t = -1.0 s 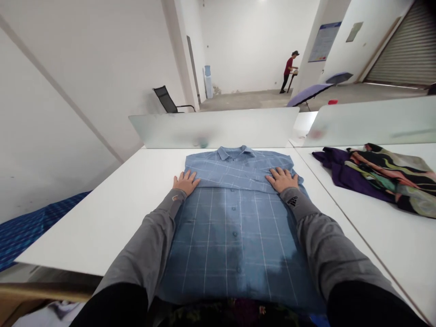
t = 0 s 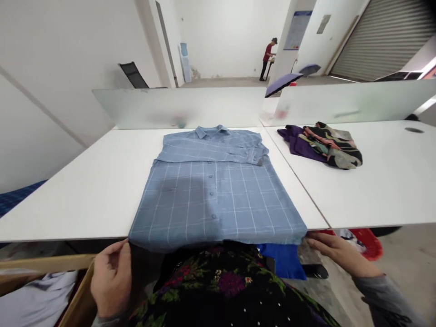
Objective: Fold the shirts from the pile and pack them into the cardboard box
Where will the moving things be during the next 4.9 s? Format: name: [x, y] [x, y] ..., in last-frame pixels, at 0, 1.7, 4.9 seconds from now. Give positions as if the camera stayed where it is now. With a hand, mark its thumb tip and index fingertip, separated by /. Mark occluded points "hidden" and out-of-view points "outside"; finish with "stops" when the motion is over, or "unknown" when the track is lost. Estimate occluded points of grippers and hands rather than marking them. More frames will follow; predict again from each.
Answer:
blue checked shirt: [215, 186] [220, 157] [185, 181]
left hand: [135, 243]/[130, 237] [174, 147]/[172, 150] [147, 197]/[141, 199]
right hand: [306, 241]/[302, 241] [257, 137]/[258, 140] [203, 162]/[207, 161]

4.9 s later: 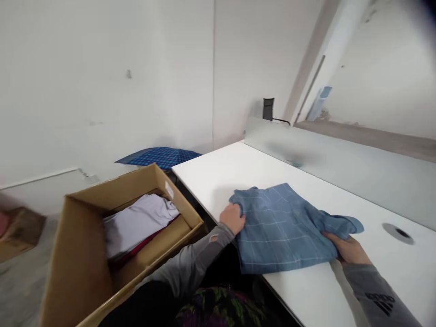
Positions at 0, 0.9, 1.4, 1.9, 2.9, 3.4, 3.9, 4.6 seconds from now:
blue checked shirt: [283, 229] [109, 209] [180, 204] stops
black floral shirt: outside outside outside outside outside outside [381, 254] [376, 257]
left hand: [246, 215]/[240, 212] [121, 211]/[116, 210] unknown
right hand: [316, 228]/[320, 229] [166, 222]/[169, 219] [237, 254]/[233, 245] outside/[396, 321] outside outside [342, 263]/[335, 249] [362, 275]/[399, 252]

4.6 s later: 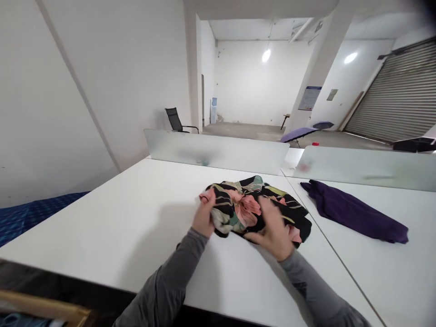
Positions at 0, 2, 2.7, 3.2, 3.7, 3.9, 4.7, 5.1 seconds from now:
black floral shirt: [253, 209] [224, 236] [232, 236] [234, 241] [233, 235] [228, 236] [223, 238] [224, 239]
left hand: [218, 193]/[222, 190] [163, 188]/[161, 195] [150, 213]/[150, 216] [150, 214]/[151, 218] [143, 201]/[145, 204] [127, 171]/[122, 168] [190, 242]/[193, 223] [211, 322]/[201, 306]
right hand: [250, 229]/[258, 200] [264, 185]/[264, 176] [314, 193]/[307, 191] [253, 193]/[249, 194] [295, 218]/[294, 216] [284, 241]/[282, 237] [265, 304]/[256, 281] [233, 303]/[243, 302]

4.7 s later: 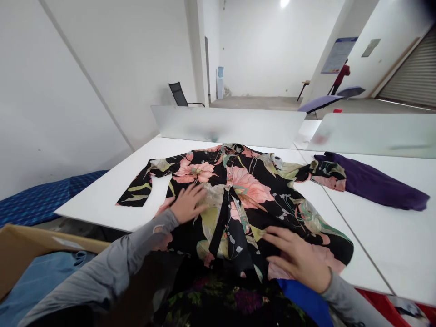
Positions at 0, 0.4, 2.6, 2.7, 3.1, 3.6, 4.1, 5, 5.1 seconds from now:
black floral shirt: [235, 204] [236, 204] [234, 209] [235, 205] [236, 200] [237, 198] [239, 192] stops
left hand: [205, 207]/[207, 193] [225, 263]/[217, 252] [202, 176]/[207, 171] [205, 172]/[208, 166] [207, 166]/[211, 159] [213, 157]/[214, 159] [235, 150]/[234, 150] [240, 150]/[238, 148] [242, 152]/[241, 149]
right hand: [272, 254]/[264, 238] [243, 252]/[252, 252] [268, 180]/[266, 173] [265, 174]/[263, 168] [267, 165]/[269, 161] [250, 168]/[251, 163] [255, 169]/[259, 168] [252, 169]/[254, 165] [252, 168]/[254, 164]

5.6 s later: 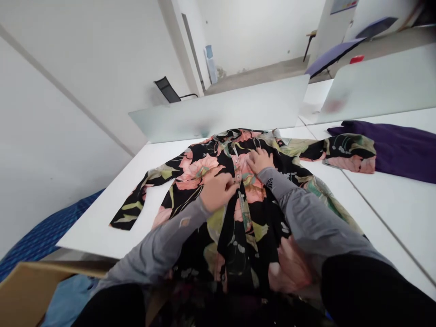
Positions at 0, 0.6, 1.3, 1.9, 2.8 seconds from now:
black floral shirt: [238, 200] [237, 206] [230, 217] [236, 211] [232, 215]
left hand: [237, 184]/[230, 189] [214, 259]/[215, 265] [220, 256]/[219, 256] [200, 254]/[200, 230] [210, 290]/[220, 279]
right hand: [249, 157]/[251, 151] [247, 249]/[252, 253] [240, 260]/[239, 267] [359, 230]/[350, 224] [239, 230]/[244, 219]

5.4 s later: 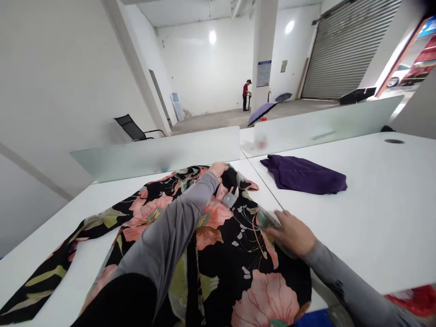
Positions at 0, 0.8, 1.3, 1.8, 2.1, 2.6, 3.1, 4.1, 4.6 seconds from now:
black floral shirt: [201, 245] [183, 249] [178, 247] [180, 247] [183, 239] [175, 228] [159, 241] [180, 246] [192, 244]
right hand: [265, 227]/[269, 220] [244, 292]/[241, 298] [241, 291]/[237, 301] [220, 298]/[206, 256] [225, 299]/[206, 266] [172, 217]/[168, 205] [97, 239]/[82, 217] [190, 160]/[189, 156] [209, 171]/[209, 167]

